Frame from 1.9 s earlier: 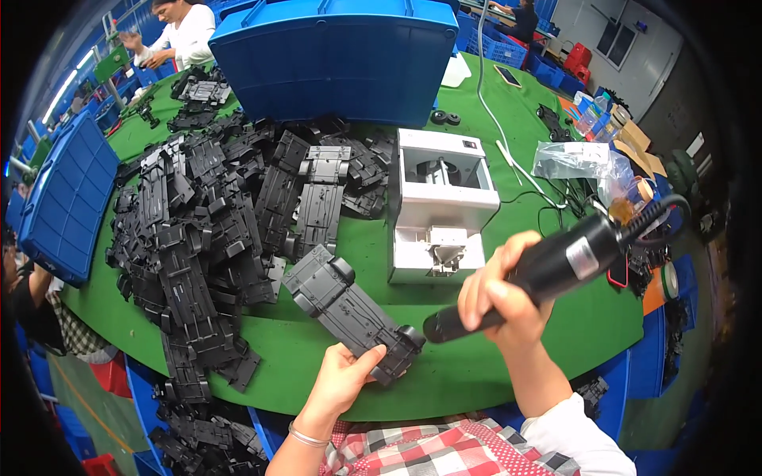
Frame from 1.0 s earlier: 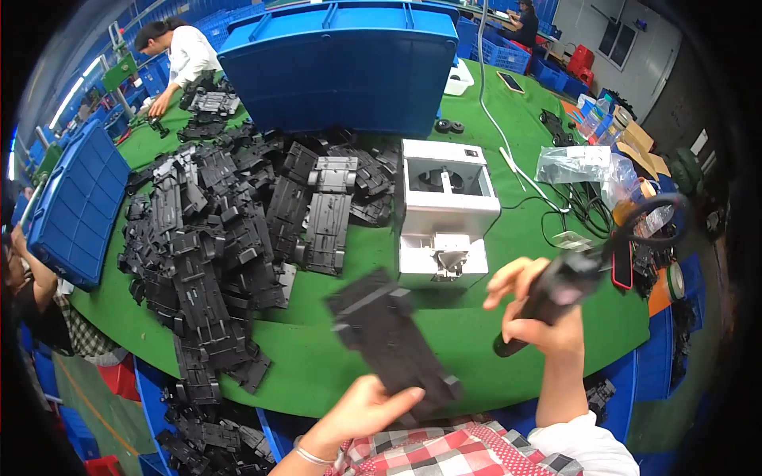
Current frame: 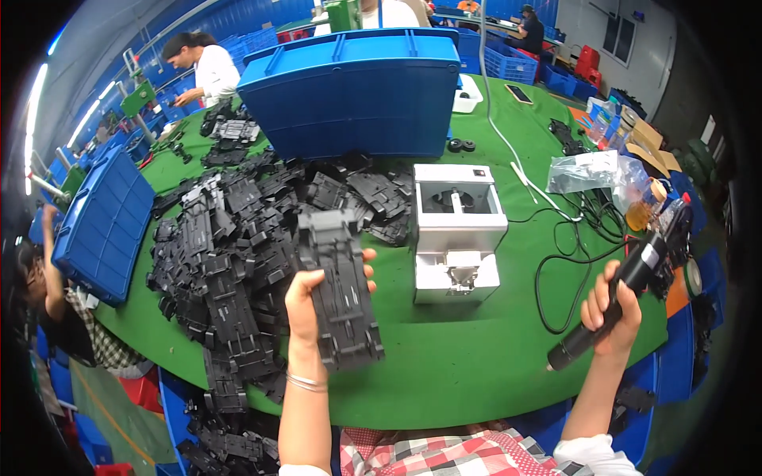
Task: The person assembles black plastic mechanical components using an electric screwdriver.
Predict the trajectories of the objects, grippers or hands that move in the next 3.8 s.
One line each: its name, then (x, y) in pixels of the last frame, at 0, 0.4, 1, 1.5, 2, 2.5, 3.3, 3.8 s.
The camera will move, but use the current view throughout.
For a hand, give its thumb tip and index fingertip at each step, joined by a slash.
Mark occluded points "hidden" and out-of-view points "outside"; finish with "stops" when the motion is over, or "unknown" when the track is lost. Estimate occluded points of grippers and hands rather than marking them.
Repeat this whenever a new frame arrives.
black electric screwdriver: (625, 286) (587, 237) (523, 212) (537, 288) (581, 262) (531, 284) (583, 261) (549, 291)
black plastic toy car chassis: (339, 289) (355, 340) (413, 376) (420, 376) (423, 392) (420, 387) (433, 410) (378, 347)
left hand: (317, 270)/(362, 250) (328, 307)/(373, 295) (421, 351)/(421, 341) (426, 350)/(426, 341) (429, 370)/(435, 363) (429, 367)/(436, 359) (442, 452)/(452, 435) (410, 376)/(409, 356)
right hand: (625, 282)/(612, 272) (576, 224)/(575, 206) (485, 223)/(496, 207) (479, 308)/(499, 278) (537, 264)/(556, 237) (481, 301)/(499, 272) (540, 260)/(560, 234) (502, 310)/(522, 280)

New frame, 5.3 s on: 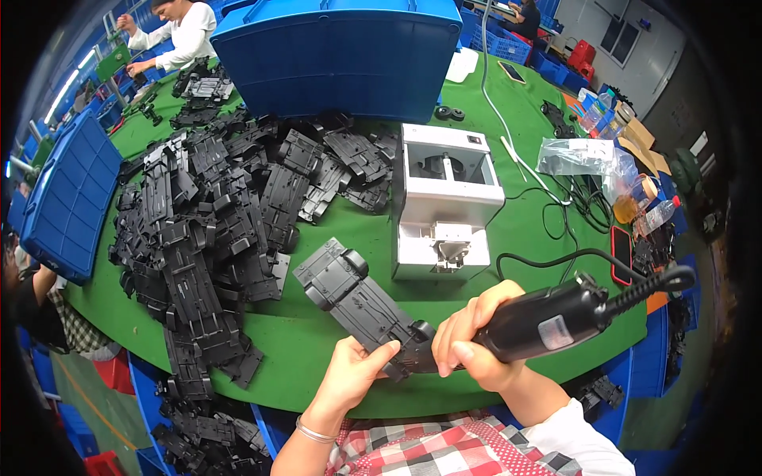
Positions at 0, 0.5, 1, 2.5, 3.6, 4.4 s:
black electric screwdriver: (524, 327) (570, 301) (632, 309) (541, 277) (514, 191) (524, 199)
black plastic toy car chassis: (363, 307) (375, 330) (600, 331) hidden hidden hidden
black plastic toy car chassis: (193, 294) (193, 294) (176, 293) (399, 389) stops
left hand: (397, 342)/(401, 338) (404, 372)/(410, 354) (190, 278)/(140, 260) (405, 349)/(407, 342) (399, 347)/(403, 340) (405, 343)/(409, 335)
right hand: (452, 347)/(483, 314) (527, 337)/(541, 290) (614, 339)/(628, 304) (470, 304)/(494, 269) (460, 205)/(480, 179) (483, 207)/(495, 190)

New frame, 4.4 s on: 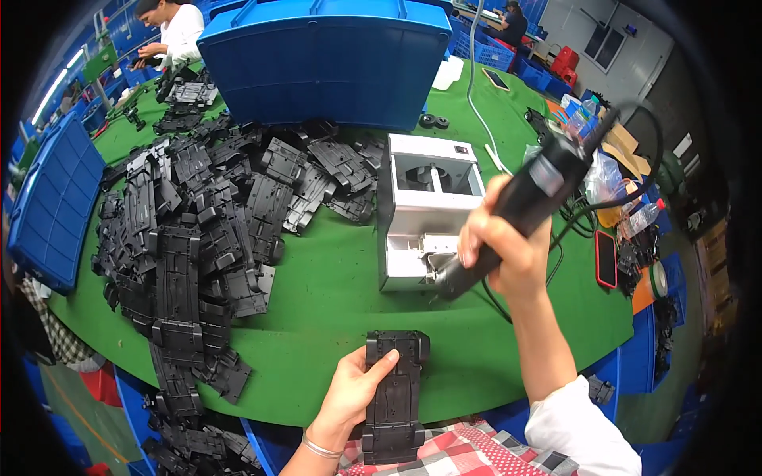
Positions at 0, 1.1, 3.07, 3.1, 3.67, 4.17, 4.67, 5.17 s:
black electric screwdriver: (518, 212) (564, 247) (524, 345) (524, 347) (557, 245) (546, 321) (511, 371) (562, 319)
black plastic toy car chassis: (394, 396) (402, 407) (358, 347) (358, 347) (351, 343) (352, 333) (364, 333) (515, 354)
left hand: (395, 355)/(398, 346) (407, 367)/(415, 363) (389, 378)/(388, 362) (390, 378)/(388, 362) (378, 372)/(384, 367) (387, 359)/(393, 364) (404, 367)/(396, 391) (437, 385)/(420, 357)
right hand: (477, 220)/(489, 202) (505, 234)/(535, 211) (458, 367)/(487, 331) (456, 367)/(485, 333) (492, 237)/(525, 210) (482, 352)/(503, 313) (434, 402)/(457, 373) (527, 362)/(539, 316)

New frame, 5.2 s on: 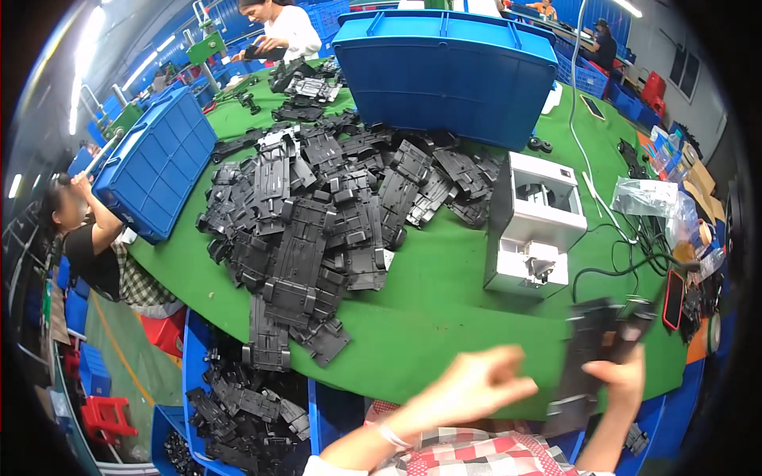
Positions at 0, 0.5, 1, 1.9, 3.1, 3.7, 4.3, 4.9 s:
black electric screwdriver: (627, 337) (683, 381) (620, 239) (600, 332) (587, 325) (620, 244) (611, 326) (652, 270)
black plastic toy car chassis: (299, 262) (313, 232) (464, 378) (476, 391) (476, 392) (441, 402) (446, 336) (455, 334)
left hand: (516, 376)/(505, 350) (345, 255)/(290, 196) (476, 350)/(476, 332) (490, 360)/(491, 346) (494, 362)/(499, 352) (443, 447)/(469, 417) (472, 370)/(470, 341) (468, 364)/(474, 356)
right hand: (592, 373)/(609, 333) (689, 365)/(690, 362) (585, 231)/(604, 214) (541, 337)/(567, 313) (523, 329)/(551, 308) (586, 235)/(605, 217) (553, 340)/(580, 314) (616, 258)/(637, 235)

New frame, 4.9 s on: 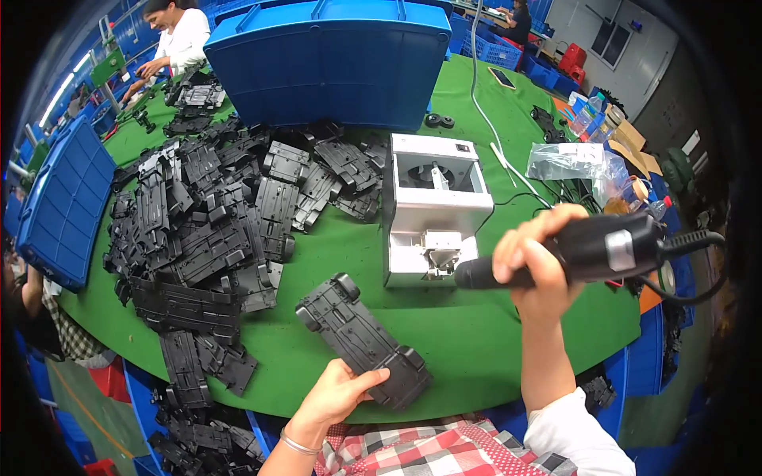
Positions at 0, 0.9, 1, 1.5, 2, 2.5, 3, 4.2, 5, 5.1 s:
black electric screwdriver: (577, 252) (512, 339) (504, 347) (556, 314) (584, 302) (609, 290) (544, 226) (571, 257) (532, 316) (529, 337)
black plastic toy car chassis: (362, 342) (362, 320) (366, 328) (509, 345) hidden hidden hidden hidden hidden hidden
black plastic toy car chassis: (185, 308) (185, 308) (185, 308) (185, 308) (187, 312) (218, 331) (365, 373) (292, 379) (385, 379) (389, 380)
left hand: (385, 369)/(391, 359) (395, 348)/(402, 350) (400, 358)/(406, 358) (437, 383)/(419, 356) (172, 293)/(135, 283) (163, 320)/(194, 267) (369, 346)/(375, 326) (283, 334)/(297, 315) (391, 344)/(386, 332) (393, 348)/(389, 336)
right hand: (526, 245)/(552, 213) (432, 360)/(461, 331) (434, 373)/(460, 339) (531, 347)/(546, 304) unknown

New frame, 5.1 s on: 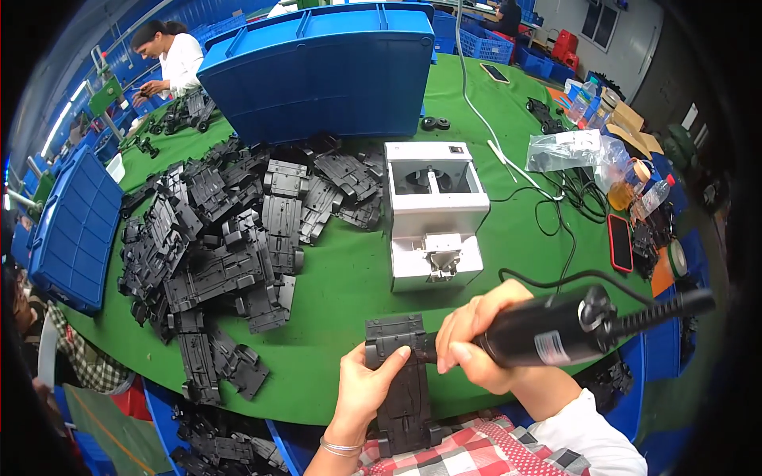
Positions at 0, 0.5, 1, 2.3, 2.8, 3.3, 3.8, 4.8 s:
black electric screwdriver: (530, 333) (520, 210) (510, 306) (520, 341) (548, 232) (534, 313) (514, 369) hidden
black plastic toy car chassis: (402, 383) (412, 387) (416, 389) (360, 342) (362, 338) (356, 326) (383, 336) hidden
black plastic toy car chassis: (215, 275) (215, 275) (215, 275) (215, 275) (215, 275) (215, 275) (215, 275) (187, 278)
left hand: (404, 351)/(400, 340) (416, 359)/(420, 351) (420, 360)/(422, 351) (399, 370)/(399, 358) (395, 368)/(401, 360) (395, 354)/(398, 347) (423, 371)/(424, 371) (180, 341)/(168, 319)
right hand: (450, 350)/(480, 318) (466, 222)/(488, 197) (435, 336)/(456, 304) (451, 367)/(472, 337) (491, 228)/(516, 203) (464, 345)/(488, 307) (459, 408)/(468, 383) unknown

